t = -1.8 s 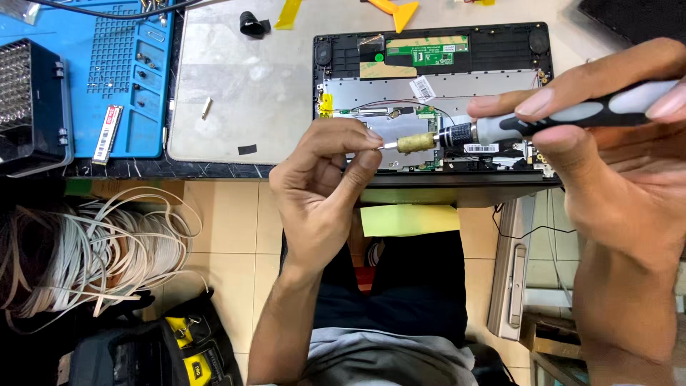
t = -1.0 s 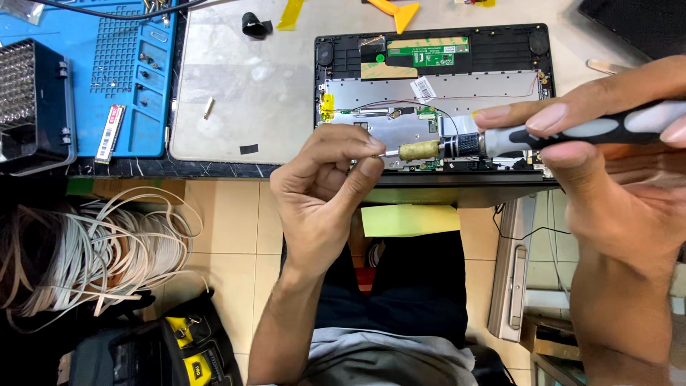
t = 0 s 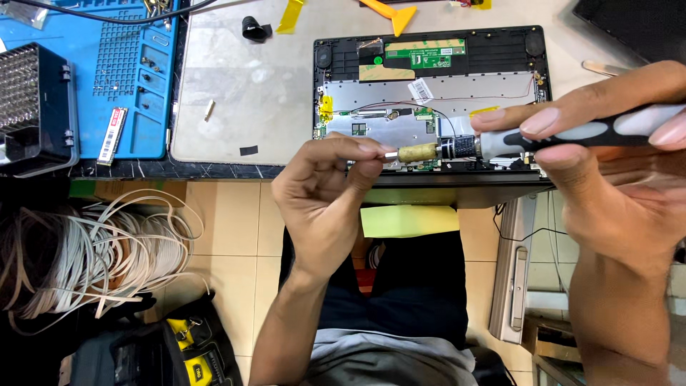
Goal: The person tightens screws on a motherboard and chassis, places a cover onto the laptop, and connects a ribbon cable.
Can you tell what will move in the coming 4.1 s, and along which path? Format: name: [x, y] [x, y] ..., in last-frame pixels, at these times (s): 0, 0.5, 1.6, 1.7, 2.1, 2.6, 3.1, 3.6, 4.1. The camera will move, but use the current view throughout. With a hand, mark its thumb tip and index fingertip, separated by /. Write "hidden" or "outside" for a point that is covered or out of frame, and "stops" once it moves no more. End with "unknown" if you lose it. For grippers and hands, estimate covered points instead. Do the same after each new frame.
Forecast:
black and grey precision screwdriver: [560, 135] [564, 141] [570, 162] [569, 162] [571, 162] [550, 81] [483, 69] [473, 74] [464, 78]
left hand: [376, 162]/[369, 158] [381, 168]/[370, 155] [375, 169]/[378, 162] [374, 170]/[378, 165] [374, 170]/[371, 158] [419, 170]/[394, 117] [431, 168]/[411, 141] stops
right hand: [545, 136]/[627, 120] [565, 143]/[564, 146] [554, 165]/[566, 169] [574, 170]/[670, 187] [563, 166]/[560, 177] [513, 99]/[584, 36] [446, 88]/[479, 13] [437, 102]/[454, 19] [431, 106]/[449, 57]

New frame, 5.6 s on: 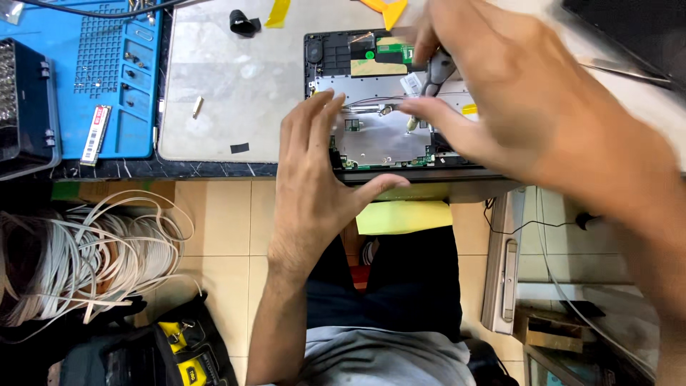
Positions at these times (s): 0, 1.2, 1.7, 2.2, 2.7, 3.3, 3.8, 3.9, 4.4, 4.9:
black and grey precision screwdriver: [437, 73] [444, 77] [431, 71] [214, 87] [147, 84] [144, 106] [170, 120] [176, 120] [189, 127] [213, 127]
left hand: [410, 179]/[342, 99] [382, 146]/[328, 78] [353, 149]/[299, 93] [156, 153]/[108, 141] [143, 150]/[126, 135] [132, 144]/[127, 143] [127, 138]/[132, 142] [124, 137]/[127, 143] [122, 140]/[119, 143] [110, 127]/[124, 127]
right hand: [407, 106]/[417, 46] [421, 100]/[435, 62] [383, 97]/[429, 36] [194, 82]/[211, 59] [133, 80]/[144, 73] [131, 107]/[143, 85] [154, 125]/[178, 102] [159, 125]/[186, 102] [167, 130]/[198, 108] [192, 128]/[236, 115]

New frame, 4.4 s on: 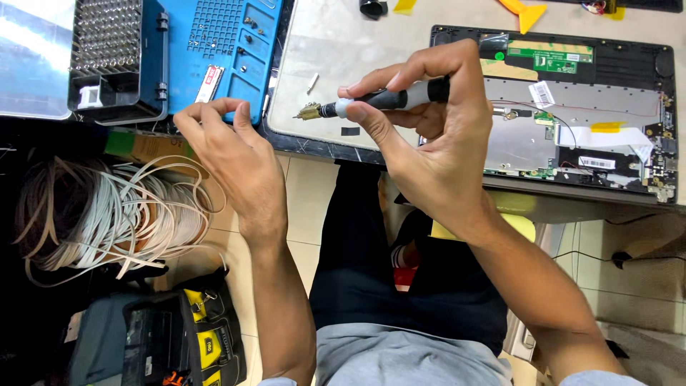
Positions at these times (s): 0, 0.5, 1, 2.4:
black and grey precision screwdriver: [379, 101] [422, 104] [483, 136] [624, 157]
left hand: [241, 106]/[239, 108] [268, 90]/[269, 93] [307, 115]/[313, 123] [426, 123]/[421, 122]
right hand: [348, 101]/[403, 83] [390, 102]/[463, 96] [443, 146]/[553, 134] [581, 149]/outside

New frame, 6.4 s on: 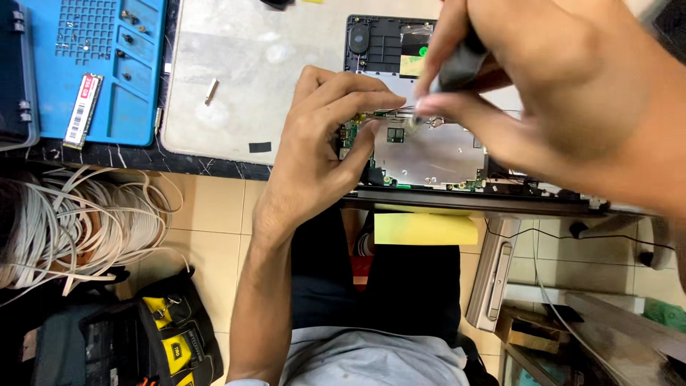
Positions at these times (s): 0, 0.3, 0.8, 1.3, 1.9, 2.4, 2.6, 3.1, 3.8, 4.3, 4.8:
black and grey precision screwdriver: hidden [447, 88] [438, 81] [443, 90] [471, 97] [424, 129] [360, 132] [368, 119] [495, 137] [606, 213] [618, 218]
left hand: [377, 121]/[402, 103] [376, 124]/[400, 109] [376, 125]/[396, 109] [376, 126]/[402, 110] [371, 121]/[382, 99] [119, 138]/[119, 120] [145, 141]/[134, 128] [143, 137]/[138, 140] [167, 117]/[163, 118] [380, 159]/[383, 157] [397, 159]/[403, 160]

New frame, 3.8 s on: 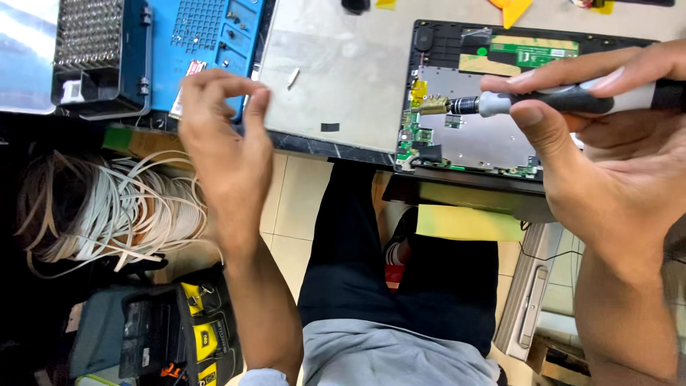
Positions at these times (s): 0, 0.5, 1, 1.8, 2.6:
black and grey precision screwdriver: [563, 101] [667, 168] [679, 174] [642, 174] [627, 138]
left hand: [264, 94]/[262, 94] [454, 124]/[454, 125] [470, 123]/[471, 130] [458, 134]/[458, 133] [467, 150]/[453, 114]
right hand: [521, 93]/[597, 90] [649, 175]/outside [654, 179]/outside [625, 184]/outside [625, 132]/[618, 127]

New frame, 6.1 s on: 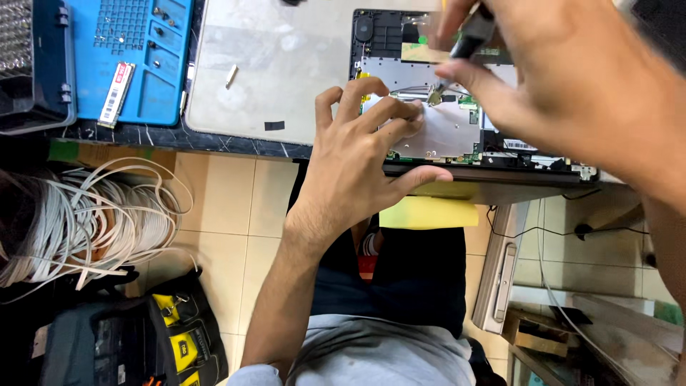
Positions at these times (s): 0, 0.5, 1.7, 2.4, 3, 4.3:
black and grey precision screwdriver: hidden [537, 52] [529, 147] [683, 99] outside outside
left hand: [456, 180]/[418, 128] [448, 172]/[419, 115] [342, 149]/[332, 115] [536, 109]/[541, 108] [504, 72]/[535, 58] [563, 110]/[563, 110]

